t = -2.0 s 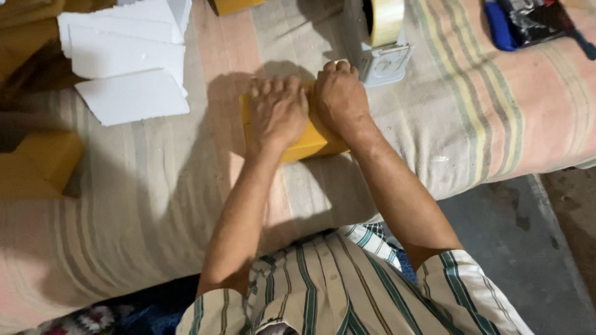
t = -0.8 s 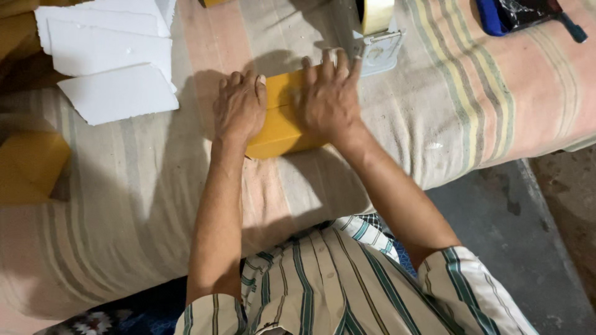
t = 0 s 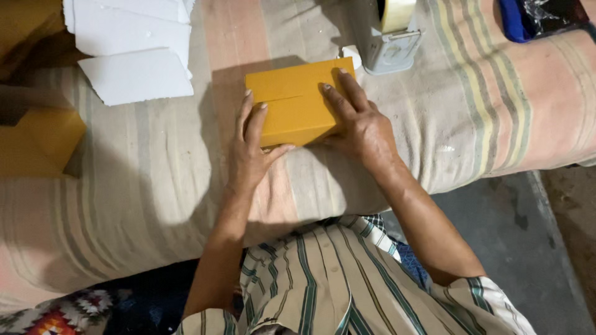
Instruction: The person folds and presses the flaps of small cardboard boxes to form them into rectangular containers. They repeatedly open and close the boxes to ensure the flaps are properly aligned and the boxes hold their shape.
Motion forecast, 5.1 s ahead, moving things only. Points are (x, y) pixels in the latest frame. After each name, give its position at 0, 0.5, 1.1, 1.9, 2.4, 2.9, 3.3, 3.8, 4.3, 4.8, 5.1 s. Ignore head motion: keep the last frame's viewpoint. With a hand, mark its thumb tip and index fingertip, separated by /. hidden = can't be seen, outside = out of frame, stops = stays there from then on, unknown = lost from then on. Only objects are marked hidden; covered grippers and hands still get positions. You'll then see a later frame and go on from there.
left hand: (295, 150)/(265, 105) (284, 134)/(250, 102) (319, 59)/(306, 82) (280, 64)/(268, 78) (276, 65)/(262, 78) (302, 152)/(270, 102) (321, 125)/(322, 95) (290, 145)/(259, 99) (334, 61)/(322, 62) (277, 58)/(272, 77) (276, 63)/(269, 69)
right hand: (328, 144)/(328, 85) (326, 145)/(326, 86) (324, 142)/(326, 84) (287, 67)/(306, 69) (311, 108)/(345, 62) (315, 147)/(327, 75) (334, 121)/(331, 73) (335, 135)/(330, 73) (331, 140)/(346, 70) (302, 58)/(306, 53) (269, 57)/(292, 65)

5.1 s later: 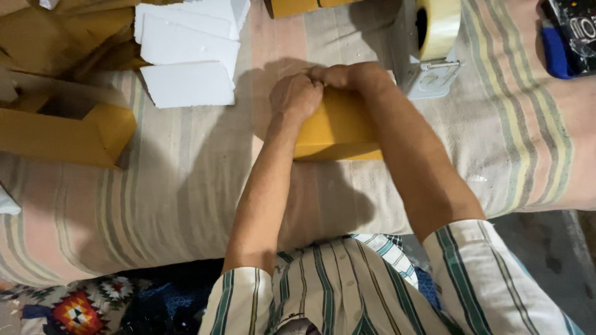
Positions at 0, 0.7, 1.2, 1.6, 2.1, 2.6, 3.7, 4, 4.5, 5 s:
small yellow cardboard box: (340, 121) (337, 124) (338, 125) (347, 124) (345, 123) (337, 123) (341, 123) (344, 121) (333, 134) (332, 140)
left hand: (318, 81)/(310, 86) (290, 89)/(294, 82) (325, 153)/(283, 109) (325, 120)/(327, 98) (326, 165)/(325, 108) (322, 122)/(315, 99) (336, 72)/(323, 81) (338, 77)/(331, 87) (349, 98)/(345, 100) (321, 97)/(316, 100)
right hand: (313, 76)/(332, 85) (371, 97)/(375, 91) (338, 155)/(362, 103) (329, 139)/(337, 108) (351, 162)/(392, 116) (338, 109)/(351, 75) (347, 78)/(360, 79) (358, 82)/(365, 81) (370, 105)/(377, 100) (369, 106)/(380, 99)

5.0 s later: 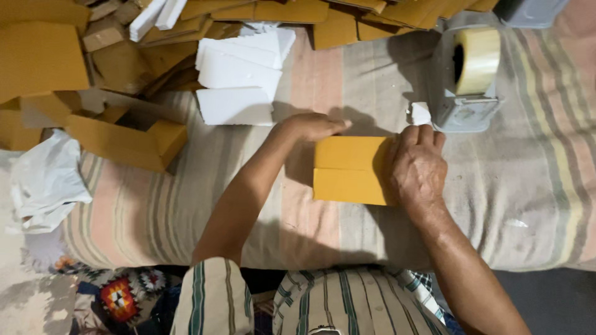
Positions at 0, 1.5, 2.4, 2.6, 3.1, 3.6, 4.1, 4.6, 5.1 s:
small yellow cardboard box: (359, 169) (370, 157) (363, 121) (364, 137) (369, 152) (368, 149) (370, 154) stops
left hand: (352, 127)/(348, 128) (350, 197)/(341, 143) (340, 160)/(315, 114) (332, 172)/(311, 128) (324, 156)/(337, 143) (351, 157)/(325, 114) (328, 159)/(328, 137) (338, 154)/(329, 136) (380, 125)/(372, 122)
right hand: (397, 140)/(409, 134) (404, 174)/(390, 141) (389, 166)/(422, 100) (395, 179)/(391, 132) (383, 199)/(390, 150) (405, 163)/(439, 126) (336, 153)/(352, 125) (388, 144)/(406, 121) (399, 140)/(412, 126)

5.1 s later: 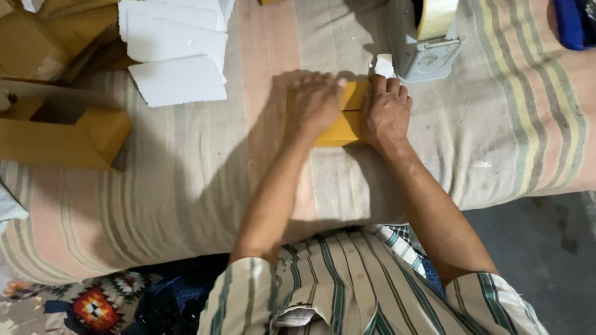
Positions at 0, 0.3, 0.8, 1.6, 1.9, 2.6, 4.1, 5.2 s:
left hand: (343, 78)/(334, 76) (335, 79)/(329, 88) (319, 85)/(310, 87) (306, 84)/(299, 87) (327, 121)/(318, 86) (317, 146)/(301, 94) (310, 80)/(305, 89) (327, 126)/(317, 91)
right hand: (365, 92)/(376, 75) (368, 88)/(378, 68) (376, 88)/(381, 72) (341, 82)/(360, 69) (326, 158)/(343, 91) (349, 142)/(348, 89) (346, 69)/(362, 68) (328, 127)/(347, 80)

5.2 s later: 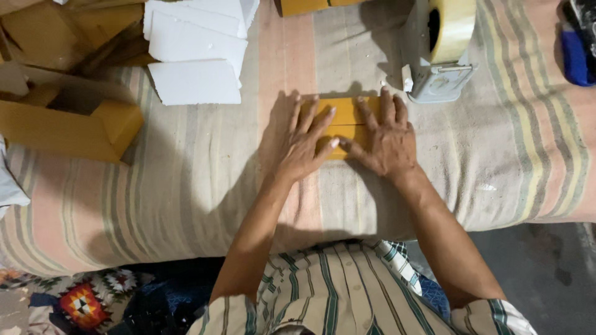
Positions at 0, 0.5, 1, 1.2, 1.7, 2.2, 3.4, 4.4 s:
left hand: (339, 140)/(333, 105) (334, 164)/(333, 108) (333, 109)/(313, 92) (333, 105)/(290, 96) (323, 121)/(296, 100) (298, 108)/(296, 96) (337, 107)/(314, 98) (330, 106)/(310, 100)
right hand: (341, 141)/(363, 97) (351, 166)/(352, 104) (359, 137)/(381, 102) (365, 137)/(386, 103) (383, 111)/(403, 96) (307, 111)/(320, 83) (351, 104)/(372, 93) (363, 107)/(374, 93)

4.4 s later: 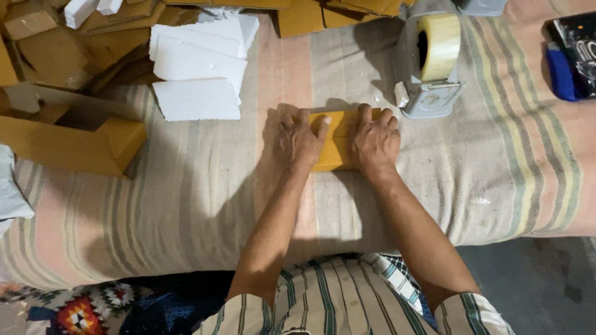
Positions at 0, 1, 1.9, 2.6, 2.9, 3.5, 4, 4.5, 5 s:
flattened yellow cardboard box: (235, 3) (235, 3) (235, 3) (235, 3) (235, 3) (235, 3) (235, 3) (235, 3) outside
left hand: (325, 122)/(306, 116) (314, 121)/(303, 116) (327, 119)/(305, 115) (319, 129)/(286, 121) (301, 148)/(284, 134) (90, 29)/(108, 20) (297, 58)/(304, 65) outside (221, 2)/(230, 22)
right hand: (357, 123)/(367, 110) (343, 122)/(367, 114) (343, 108)/(368, 108) (359, 128)/(383, 104) (411, 138)/(403, 114) (395, 133)/(381, 124) (375, 132)/(365, 142) (366, 134)/(365, 140) (373, 131)/(369, 140)

